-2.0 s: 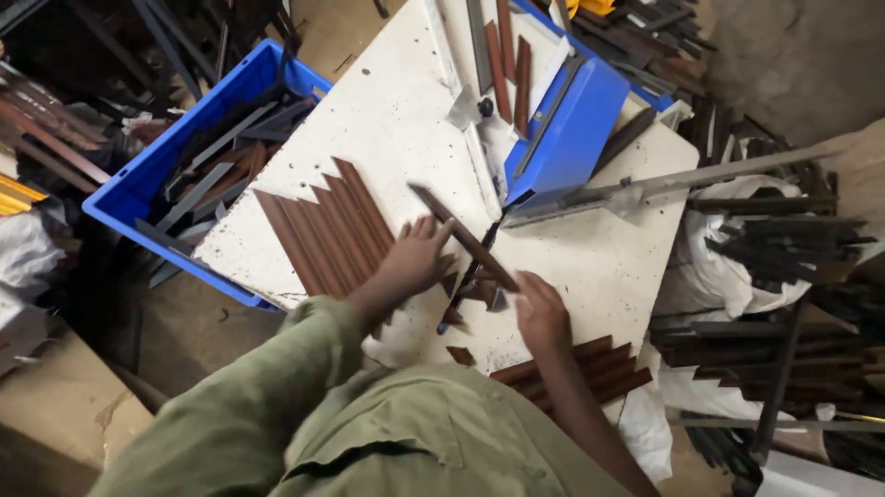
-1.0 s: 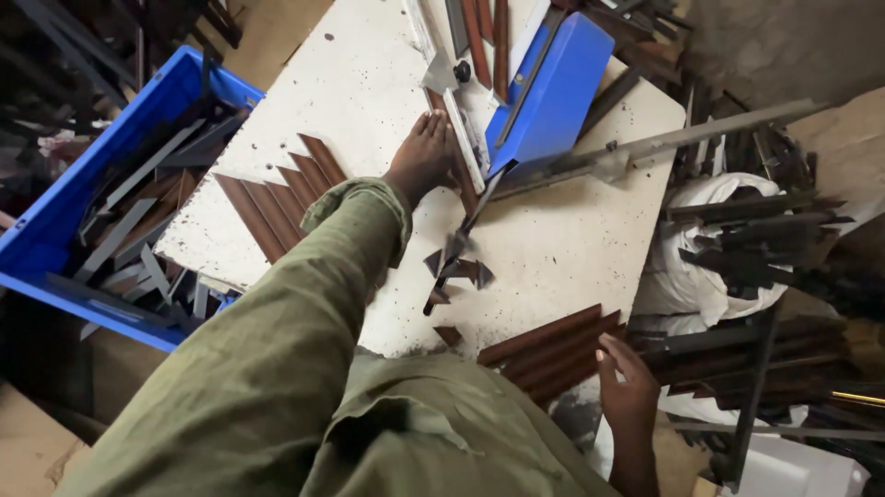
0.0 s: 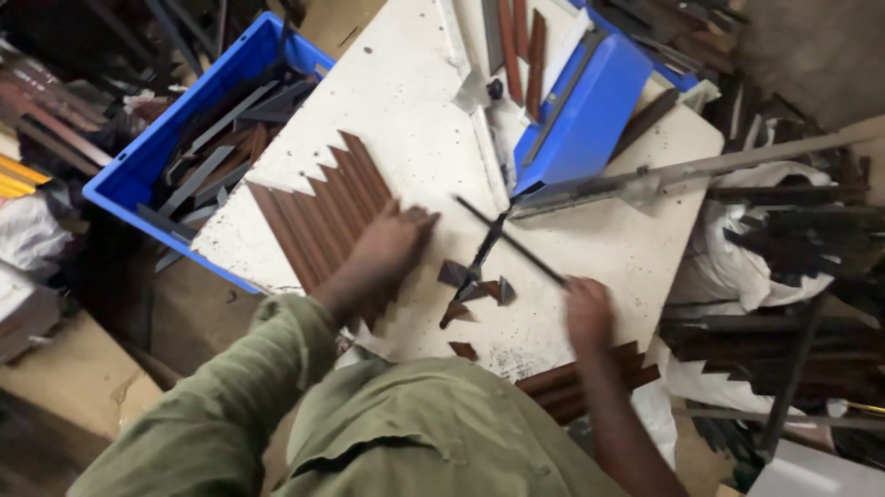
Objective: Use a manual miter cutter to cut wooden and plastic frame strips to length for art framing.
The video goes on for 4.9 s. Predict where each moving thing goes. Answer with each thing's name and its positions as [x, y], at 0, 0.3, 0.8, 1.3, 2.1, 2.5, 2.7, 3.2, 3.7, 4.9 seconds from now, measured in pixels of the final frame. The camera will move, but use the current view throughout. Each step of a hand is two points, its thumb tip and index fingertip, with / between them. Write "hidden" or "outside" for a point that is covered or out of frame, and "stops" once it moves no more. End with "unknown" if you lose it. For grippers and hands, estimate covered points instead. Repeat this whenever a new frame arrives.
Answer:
short brown frame strip: [517, 246] [473, 202] [489, 147] [486, 137] [394, 179] [394, 179] [394, 179] [394, 179] [394, 179] hidden
short brown frame strip: [575, 369] [575, 369] [575, 369] [575, 369] [475, 214] [470, 177] [479, 158] [480, 136] [470, 168] [414, 184]
short brown strip with grey back: [586, 381] [586, 381] [586, 381] [586, 381] [586, 381] [586, 381] [586, 381] [586, 381] [596, 322] [493, 158]
left hand: [424, 236]/[437, 211] [456, 212]/[466, 182] [481, 184]/[479, 127] [477, 170]/[485, 124] [448, 235]/[457, 207] [451, 187]/[468, 158] [473, 194]/[477, 141] [478, 173]/[478, 122] [450, 173]/[467, 172] [479, 190]/[481, 131]
right hand: [571, 292]/[570, 285] [550, 314]/[549, 299] [623, 361]/[625, 350] [613, 356]/[614, 326] [522, 284]/[519, 262] [600, 352]/[603, 336] [611, 366]/[615, 353] [614, 364]/[617, 344] [621, 347]/[617, 325] [629, 380]/[615, 362]

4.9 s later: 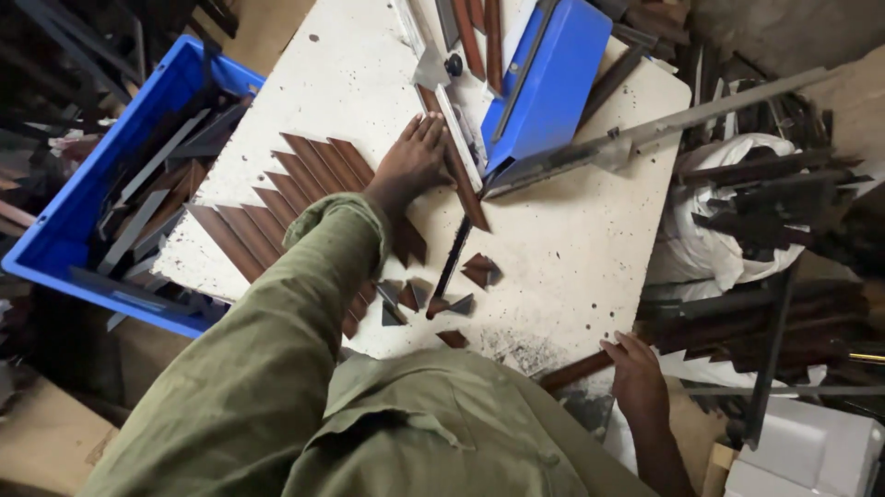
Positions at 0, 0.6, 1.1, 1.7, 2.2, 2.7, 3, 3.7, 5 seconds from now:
short brown strip with grey back: [454, 159] [449, 158] [391, 208] [362, 180] [362, 180] [362, 180] [362, 180] [362, 180] hidden
short brown frame strip: [586, 366] [627, 336] [599, 334] [446, 200] [448, 167] [445, 166] [444, 159] [441, 152] hidden
bunch of mitered brown strips: [293, 218] [293, 218] [293, 218] [293, 218] [293, 218] [293, 218] [293, 218] [293, 218] [263, 254]
left hand: [451, 186]/[445, 126] [445, 163]/[451, 148] [400, 219]/[400, 213] [435, 196]/[439, 161] [433, 163]/[436, 130] [423, 173]/[440, 144] [448, 191]/[436, 131] [440, 163]/[437, 120] [298, 238]/[261, 229]
right hand: [620, 359]/[605, 342] [622, 358]/[635, 333] [610, 363]/[615, 337] [526, 296]/[531, 270] [582, 336]/[590, 317] [581, 345]/[590, 325] [589, 337]/[598, 317] [611, 352]/[617, 333] [327, 236]/[358, 201]

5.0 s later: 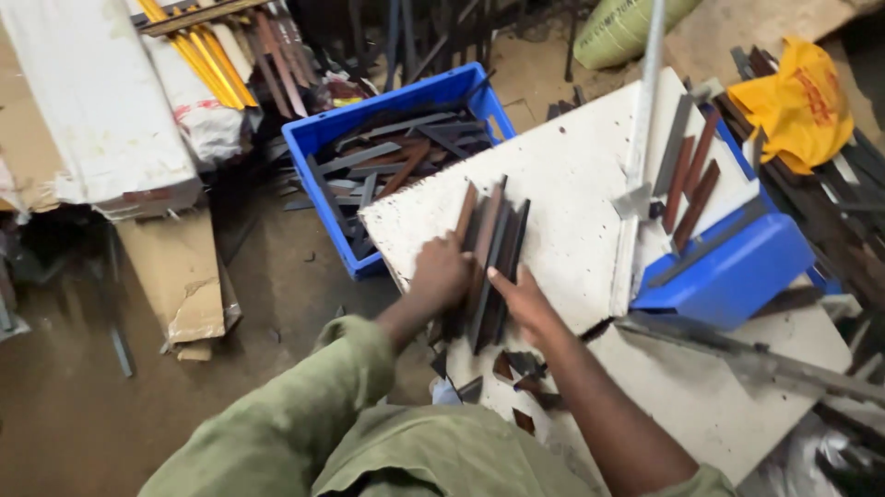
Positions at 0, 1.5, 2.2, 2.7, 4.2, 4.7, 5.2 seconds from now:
long brown frame molding: hidden hidden hidden hidden [89, 233] [25, 207] [62, 297]
left hand: [471, 258]/[449, 232] [342, 362]/[341, 343] outside/[259, 474] outside unknown
right hand: [490, 272]/[522, 261] [537, 372]/[557, 352] [597, 469]/[613, 456] [508, 407]/[506, 400] [84, 237]/[85, 231] [20, 216]/[34, 210] [93, 382]/[107, 383]

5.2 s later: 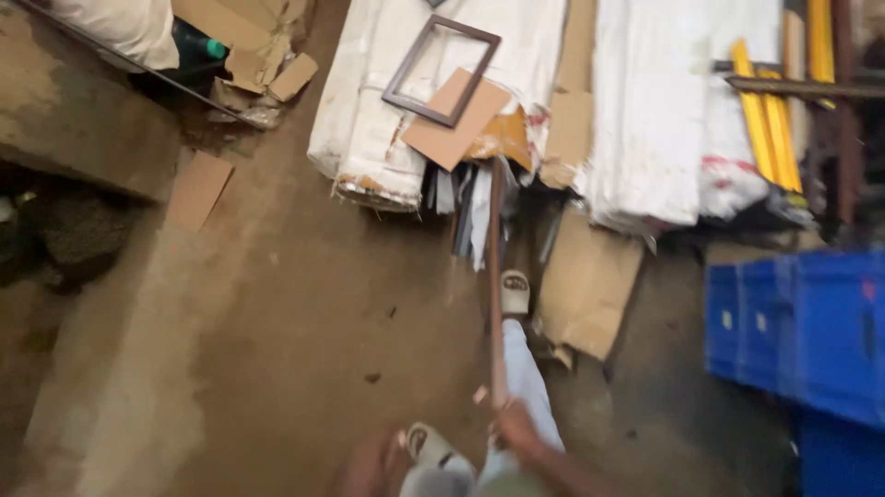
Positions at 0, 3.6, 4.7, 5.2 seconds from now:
long brown frame molding: [496, 297] hidden outside outside

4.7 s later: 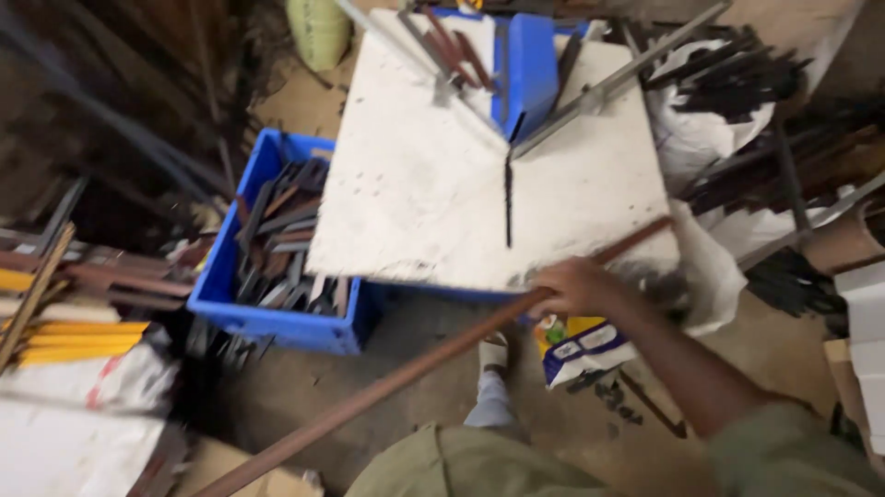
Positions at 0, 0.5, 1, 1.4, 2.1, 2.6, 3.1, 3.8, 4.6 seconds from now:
long brown frame molding: [422, 366] [418, 244] [414, 248] [420, 242] [394, 245] [393, 271] [423, 245] [397, 245] [411, 264]
right hand: [539, 314]/[536, 288] [524, 181]/[542, 148] [525, 179]/[543, 152] [527, 179]/[544, 152] [534, 158]/[552, 130] [524, 214]/[520, 189] [550, 170]/[561, 150] [552, 157]/[567, 147] [525, 208]/[521, 183]

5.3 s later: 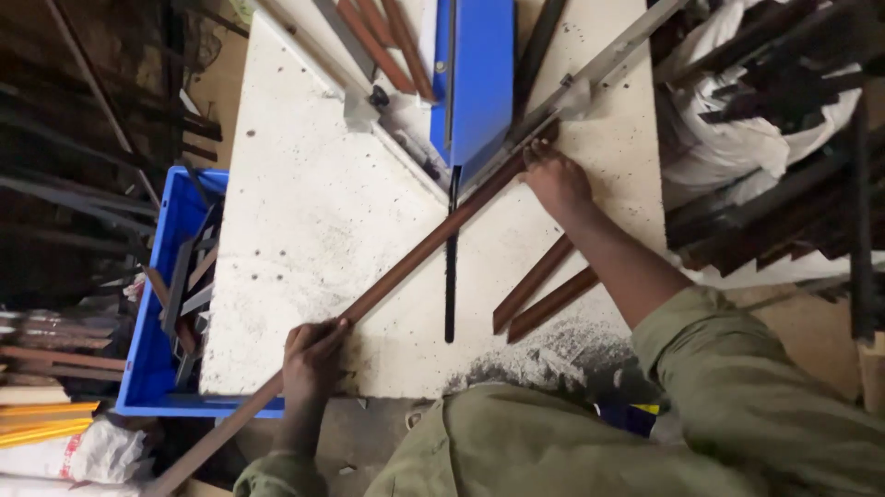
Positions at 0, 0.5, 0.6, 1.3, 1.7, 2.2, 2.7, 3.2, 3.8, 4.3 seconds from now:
long brown frame molding: [348, 318] [326, 330] [325, 333] [286, 387] [340, 331] [337, 326] [311, 351] [289, 380] [351, 320] [334, 326]
short brown frame strip: hidden [513, 172] [510, 172] [540, 268] [545, 280] stops
short brown frame strip: hidden hidden hidden hidden hidden hidden [508, 179] [534, 267] stops
left hand: [341, 337]/[346, 316] [345, 331]/[349, 319] [343, 332]/[348, 322] [374, 324]/[378, 313] [362, 330]/[366, 308] [340, 338]/[347, 320] [344, 336]/[348, 325] [371, 323]/[376, 312] [349, 335]/[352, 320] [354, 325]/[357, 312]
right hand: [522, 181]/[532, 150] [515, 204]/[521, 165] [514, 223]/[517, 182] [508, 274]/[518, 247] [509, 206]/[509, 174] [516, 186]/[525, 150] [507, 173]/[531, 171] [508, 259]/[516, 252] [518, 184]/[533, 157] [526, 173]/[538, 143]

